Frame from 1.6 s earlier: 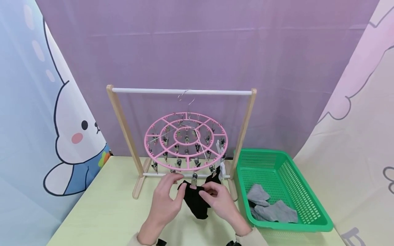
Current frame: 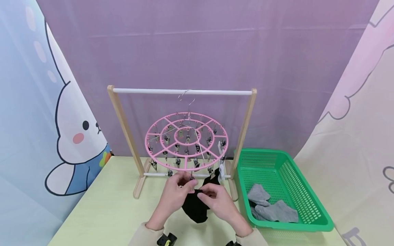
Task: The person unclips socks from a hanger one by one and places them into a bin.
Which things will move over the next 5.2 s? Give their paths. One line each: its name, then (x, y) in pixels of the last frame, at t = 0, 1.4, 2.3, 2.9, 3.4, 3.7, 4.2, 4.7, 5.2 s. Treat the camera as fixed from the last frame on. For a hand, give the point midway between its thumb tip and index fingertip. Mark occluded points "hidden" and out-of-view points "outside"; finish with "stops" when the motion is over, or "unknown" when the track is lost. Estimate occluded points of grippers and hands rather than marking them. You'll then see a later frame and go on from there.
black sock: (195, 207) (216, 204) (236, 184) (260, 179) (262, 192) (254, 199) (243, 204) (222, 210) (218, 214)
left hand: (195, 183) (183, 177) (175, 172) (173, 171) (173, 171) (172, 171) (167, 175) (187, 180) (197, 176)
right hand: (196, 194) (213, 194) (240, 177) (264, 171) (267, 181) (269, 188) (274, 197) (274, 201) (259, 198)

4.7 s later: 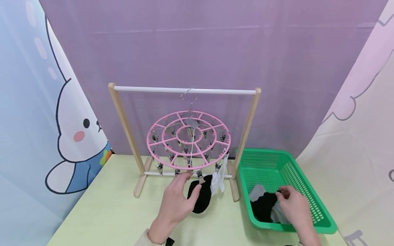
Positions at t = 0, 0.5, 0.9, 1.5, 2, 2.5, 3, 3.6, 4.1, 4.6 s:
black sock: (264, 206) (274, 210) stops
black sock: (201, 195) (201, 195) (201, 195) (201, 195) (201, 195) (205, 206) (205, 205) (203, 206) (214, 206) (227, 201)
left hand: (195, 180) (204, 176) (203, 175) (202, 175) (205, 177) (205, 178) (206, 178) (203, 180) (197, 178) (191, 177)
right hand: (277, 192) (264, 190) (254, 187) (231, 181) (219, 182) (212, 188) (209, 193) (207, 196) (215, 193) (228, 187)

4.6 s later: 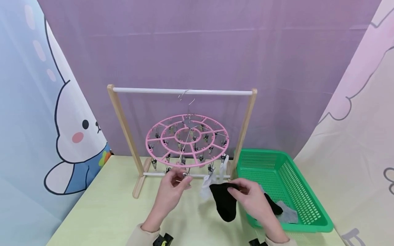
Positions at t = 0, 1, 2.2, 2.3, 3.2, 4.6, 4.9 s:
black sock: (225, 201) (257, 190) (264, 197) (264, 197) (251, 213) stops
left hand: (189, 177) (178, 172) (167, 172) (170, 174) (195, 175) stops
right hand: (226, 187) (260, 175) (271, 188) (271, 188) (258, 189) (212, 185) (206, 186)

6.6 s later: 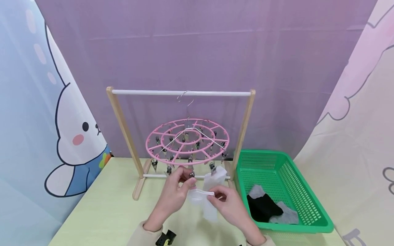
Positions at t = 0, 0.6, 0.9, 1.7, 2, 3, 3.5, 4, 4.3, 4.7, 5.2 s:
white sock: (206, 203) (224, 198) (234, 194) (257, 189) (256, 194) (281, 203) (293, 212) stops
white sock: (215, 178) (215, 178) (215, 178) (215, 178) (215, 178) (215, 178) (215, 178) (215, 178) (215, 178) (215, 178) (204, 192)
left hand: (194, 178) (190, 177) (187, 176) (179, 173) stops
right hand: (205, 196) (225, 188) (236, 184) (263, 178) (265, 183) (288, 192) (283, 187) (250, 178) (233, 177) (219, 178) (213, 182)

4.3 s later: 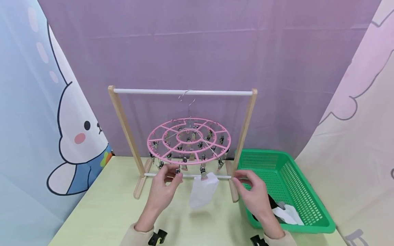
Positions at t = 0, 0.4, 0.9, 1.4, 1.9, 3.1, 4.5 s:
white sock: (204, 191) (204, 191) (202, 192) (200, 193) (202, 197) (197, 199) (243, 185)
left hand: (180, 172) (181, 171) (179, 171) (184, 180) (198, 175) (199, 176) (189, 171)
right hand: (232, 177) (219, 178) (212, 182) (207, 184) (206, 185) (202, 188) (250, 171)

